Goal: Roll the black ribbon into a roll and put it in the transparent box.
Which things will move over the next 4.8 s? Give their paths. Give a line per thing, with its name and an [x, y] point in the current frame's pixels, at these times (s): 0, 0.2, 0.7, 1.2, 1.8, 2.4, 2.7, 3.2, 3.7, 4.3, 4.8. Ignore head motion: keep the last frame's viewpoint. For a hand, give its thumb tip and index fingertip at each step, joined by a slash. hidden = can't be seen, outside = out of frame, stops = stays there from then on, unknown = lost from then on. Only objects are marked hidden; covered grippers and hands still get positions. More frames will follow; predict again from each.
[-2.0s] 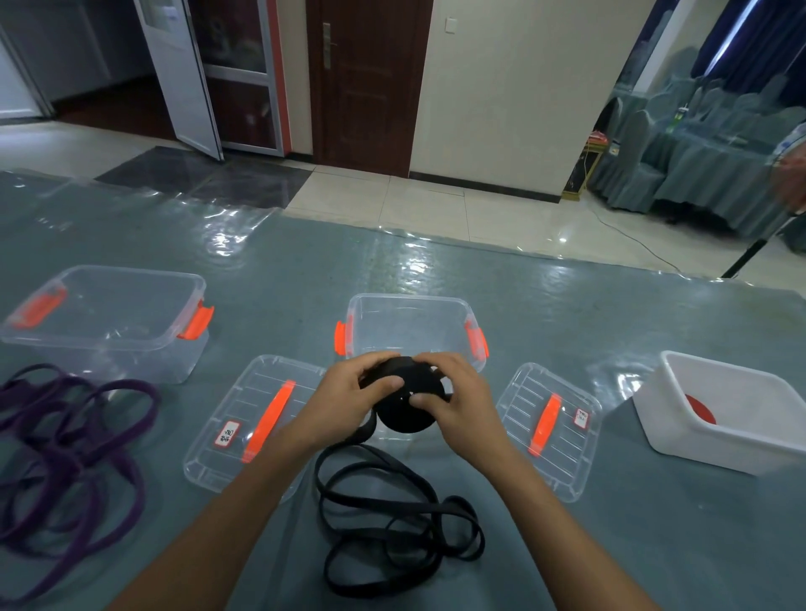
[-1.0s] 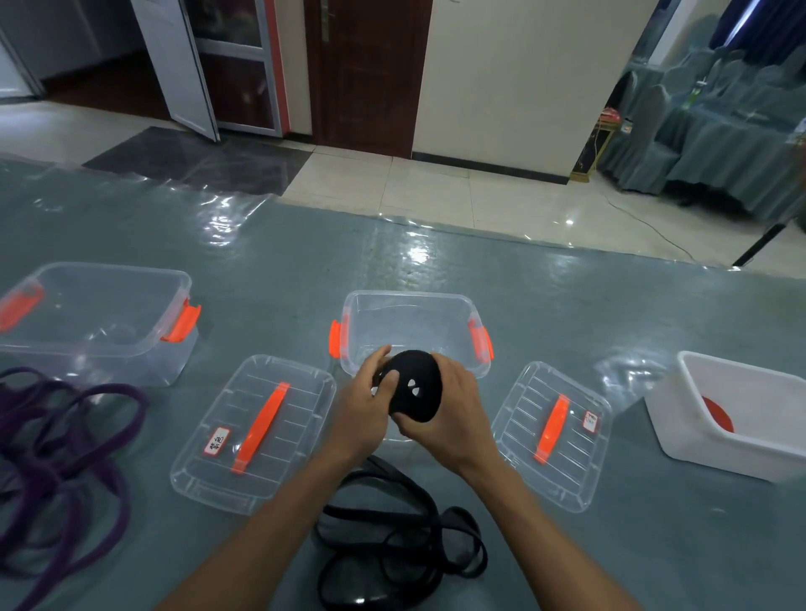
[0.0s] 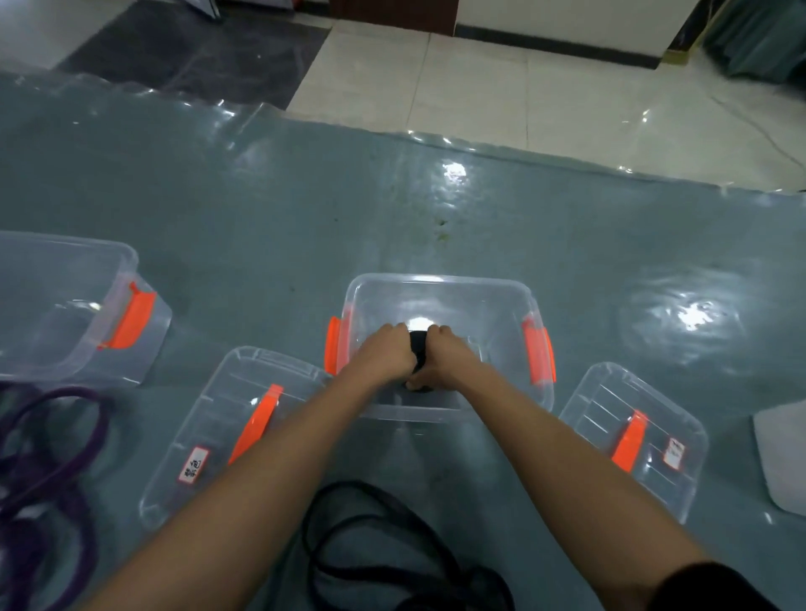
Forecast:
long black ribbon loop: [397, 561] [397, 561] [397, 561] [396, 571] [423, 582] outside outside outside outside outside outside
left hand: [406, 356]/[404, 348] [406, 359]/[403, 352] [432, 399]/[443, 392] [386, 560]/[399, 508] [449, 552]/[459, 515] [488, 485]/[523, 497] [503, 496]/[535, 492] [557, 543]/[587, 518] [494, 523]/[486, 543] [522, 531]/[535, 519] [493, 519]/[512, 515]
right hand: [409, 389]/[427, 344] [411, 391]/[428, 341] [461, 404]/[446, 380] [443, 597]/[456, 592] [474, 560]/[473, 545] [548, 540]/[537, 500] [538, 527]/[528, 523] [621, 536]/[620, 515] [580, 559]/[551, 513] [574, 537]/[572, 551] [510, 533]/[504, 535]

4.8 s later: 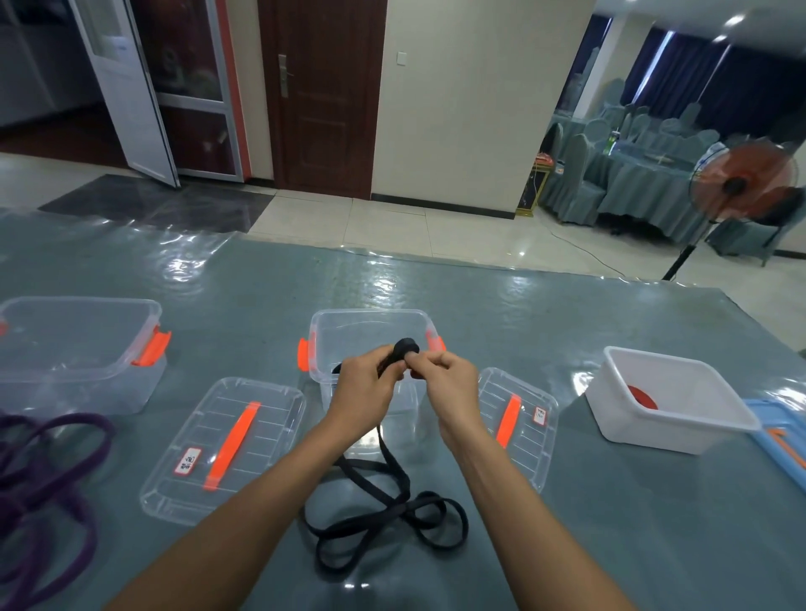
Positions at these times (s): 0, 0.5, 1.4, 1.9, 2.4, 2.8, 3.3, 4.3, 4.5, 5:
long black ribbon loop: [393, 472] [395, 460] [391, 456] [388, 458] [385, 464] [382, 452] [378, 449] [378, 449] [381, 445] [378, 437]
left hand: [402, 361]/[410, 359] [401, 367]/[408, 359] [399, 366]/[402, 348] [401, 370]/[410, 350] [397, 380]/[408, 373] [395, 358]/[406, 347] [399, 354]/[407, 338] [386, 379]/[392, 372] [394, 373]/[399, 363] [381, 339]/[388, 333]
right hand: [408, 357]/[406, 362] [423, 372]/[419, 357] [420, 376]/[413, 364] [420, 371]/[416, 357] [416, 382]/[409, 369] [418, 366]/[417, 351] [418, 364]/[414, 349] [409, 384]/[409, 371] [416, 373]/[415, 362] [406, 379]/[412, 352]

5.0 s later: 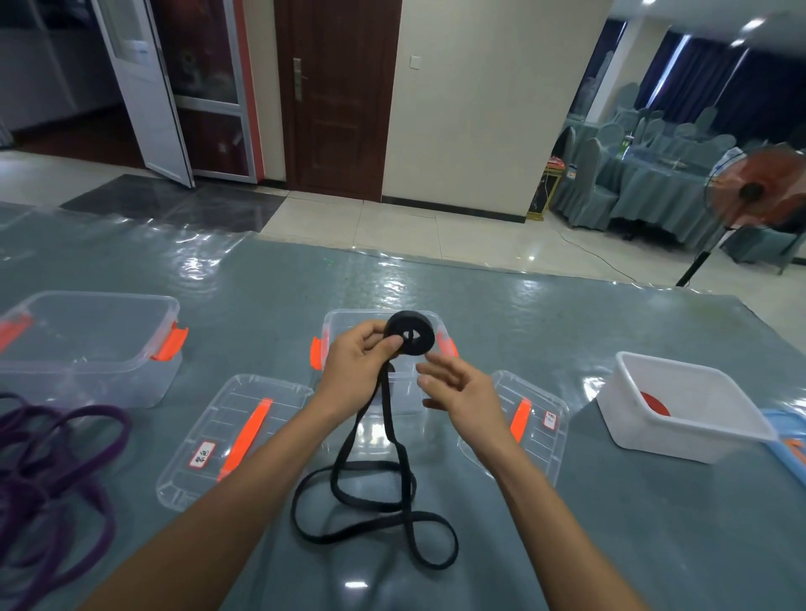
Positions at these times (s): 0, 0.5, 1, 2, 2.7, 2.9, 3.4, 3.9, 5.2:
long black ribbon loop: [392, 435] [417, 345] [420, 337] [409, 342] [374, 419] [385, 428] [418, 418] [444, 419] [445, 414]
left hand: [396, 338]/[403, 332] [399, 263]/[406, 257] [413, 254]/[420, 249] [374, 276]/[381, 270] [370, 362]/[380, 359] [383, 391]/[392, 382] [403, 400]/[406, 383] [438, 396]/[443, 380] [430, 393]/[436, 374]
right hand: [420, 378]/[426, 352] [401, 322]/[403, 323] [414, 342]/[413, 345] [423, 367]/[419, 355] [408, 375]/[411, 346] [404, 395]/[395, 367] [439, 393]/[440, 375] [459, 392]/[447, 375] [456, 390]/[448, 362]

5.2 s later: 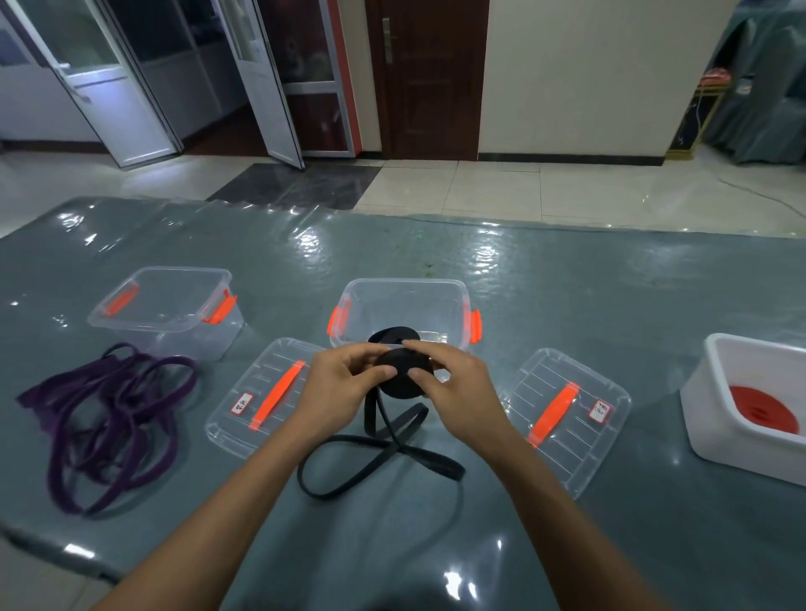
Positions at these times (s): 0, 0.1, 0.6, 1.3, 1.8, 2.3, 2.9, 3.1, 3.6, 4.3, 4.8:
long black ribbon loop: [399, 393] [399, 390] [400, 389] [398, 371] [399, 397] [407, 378] [415, 397] [414, 389] [414, 378] [411, 373] [405, 371]
left hand: [389, 370]/[396, 350] [391, 364]/[395, 346] [387, 367]/[391, 351] [382, 365]/[384, 348] [393, 383]/[398, 366] [384, 366]/[391, 351] [400, 374]/[410, 361] [391, 365]/[402, 356] [385, 370]/[398, 351] [386, 371]/[387, 350] [384, 378]/[384, 352]
right hand: [414, 369]/[406, 338] [422, 366]/[413, 339] [417, 373]/[406, 341] [420, 369]/[420, 345] [415, 386]/[389, 353] [418, 378]/[416, 340] [431, 392]/[401, 354] [426, 384]/[408, 344] [434, 375]/[410, 337] [430, 372]/[412, 331] [423, 372]/[406, 333]

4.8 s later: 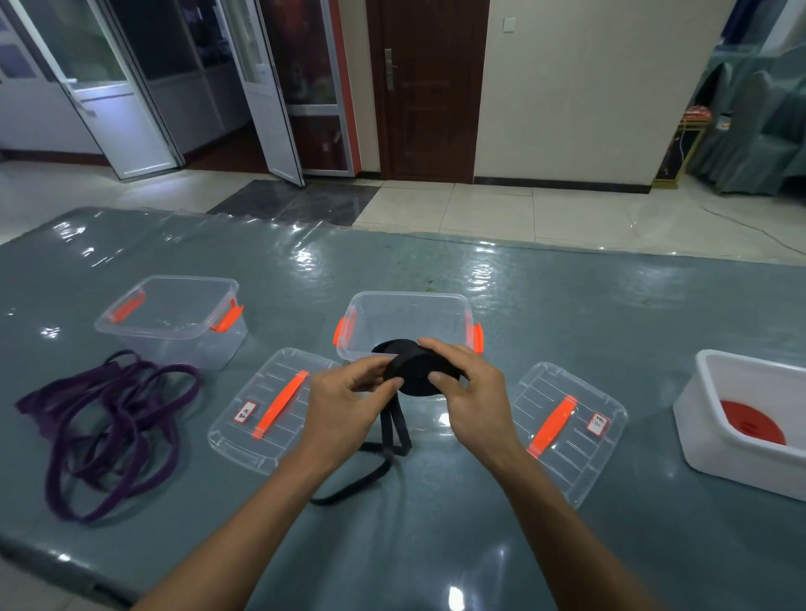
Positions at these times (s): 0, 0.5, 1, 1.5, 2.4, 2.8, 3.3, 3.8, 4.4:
long black ribbon loop: [417, 375] [417, 358] [429, 287] [409, 301] [418, 362] [410, 355] [415, 373] [414, 358] [418, 346]
left hand: [397, 382]/[397, 357] [396, 357]/[401, 337] [400, 292]/[402, 270] [383, 307]/[384, 287] [393, 365]/[396, 347] [385, 352]/[388, 336] [390, 368]/[402, 348] [386, 359]/[389, 340] [392, 348]/[395, 330]
right hand: [433, 377]/[419, 338] [434, 365]/[462, 312] [406, 374]/[405, 377] [429, 386]/[422, 371] [432, 369]/[433, 352] [424, 367]/[429, 349] [421, 370]/[418, 338] [426, 360]/[430, 344] [430, 355]/[435, 332]

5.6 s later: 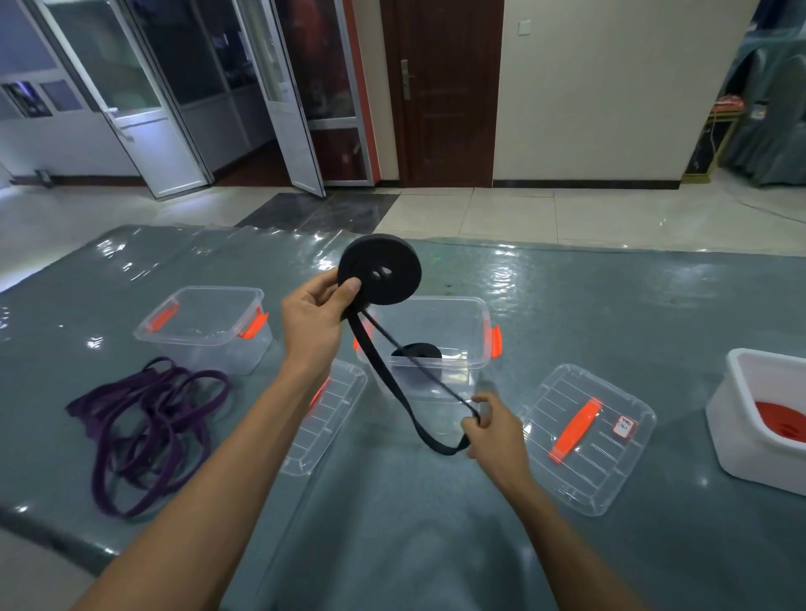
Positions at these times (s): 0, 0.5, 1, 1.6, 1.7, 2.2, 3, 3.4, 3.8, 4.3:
long black ribbon loop: [379, 272] [369, 282] [420, 357] [434, 386] [435, 388] [440, 382] [441, 385] [435, 380] [446, 396] [440, 378]
left hand: [354, 282]/[354, 267] [346, 288]/[347, 275] [399, 351]/[406, 342] [413, 373]/[419, 361] [413, 378]/[418, 361] [419, 366]/[426, 351] [417, 373]/[424, 359] [407, 374]/[413, 361] [421, 386]/[429, 374] [411, 367]/[419, 355]
right hand: [471, 424]/[468, 411] [477, 424]/[478, 430] [460, 392]/[462, 367] [453, 385]/[447, 357] [455, 386]/[451, 359] [455, 385]/[437, 344] [453, 383]/[432, 348] [452, 386]/[440, 342] [449, 395]/[427, 358] [444, 379]/[442, 335]

